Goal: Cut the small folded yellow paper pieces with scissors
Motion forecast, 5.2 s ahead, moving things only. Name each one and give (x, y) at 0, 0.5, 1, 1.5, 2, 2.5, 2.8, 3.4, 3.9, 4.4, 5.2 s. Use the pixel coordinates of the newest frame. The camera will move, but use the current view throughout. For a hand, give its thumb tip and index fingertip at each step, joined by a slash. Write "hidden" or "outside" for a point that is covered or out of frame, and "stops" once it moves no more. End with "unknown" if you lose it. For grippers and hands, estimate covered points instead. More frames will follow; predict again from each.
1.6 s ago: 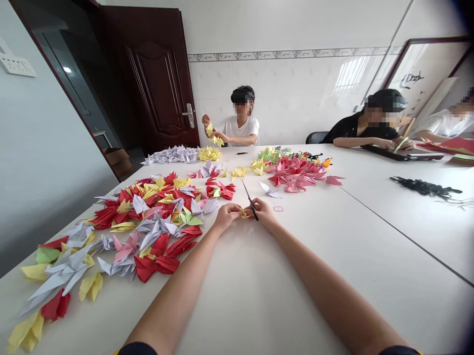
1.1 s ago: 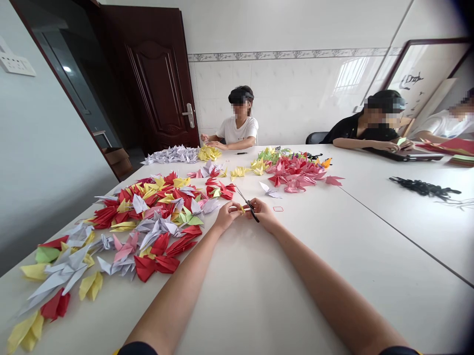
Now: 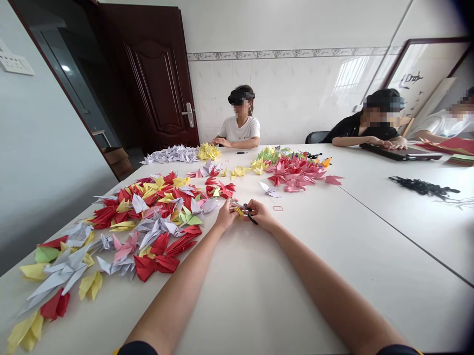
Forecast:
black-handled scissors: (245, 210) (246, 206) (244, 210) (244, 210) (242, 211) (246, 207) (249, 204) stops
left hand: (239, 213)/(238, 202) (243, 213)/(239, 198) (243, 218)/(238, 197) (244, 217)/(240, 198) (241, 216)/(240, 198) (237, 215)/(237, 200) (238, 214)/(239, 198) (242, 209)/(239, 199) (242, 205)/(238, 199) stops

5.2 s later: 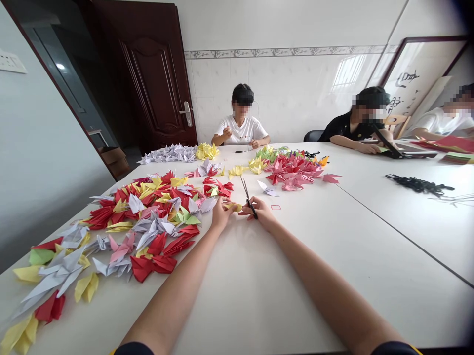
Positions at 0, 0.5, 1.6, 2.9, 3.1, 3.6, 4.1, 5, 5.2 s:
left hand: (239, 204)/(232, 202) (237, 203)/(235, 205) (235, 206)/(237, 210) (238, 204)/(232, 202) (239, 204)/(234, 206) (240, 205)/(237, 206) (238, 206)/(238, 205) (241, 208)/(241, 200) (241, 209)/(242, 202)

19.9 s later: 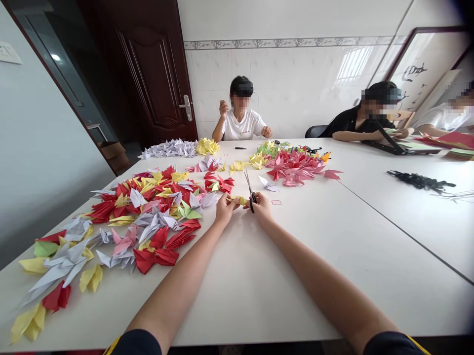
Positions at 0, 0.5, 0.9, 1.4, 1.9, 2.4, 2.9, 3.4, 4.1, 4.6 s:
left hand: (240, 197)/(232, 200) (241, 199)/(239, 199) (242, 201)/(238, 203) (242, 201)/(239, 200) (243, 204)/(240, 199) (243, 204)/(241, 202) (242, 202)/(242, 199) (238, 201)/(245, 196) (242, 201)/(238, 197) (240, 204)/(239, 196)

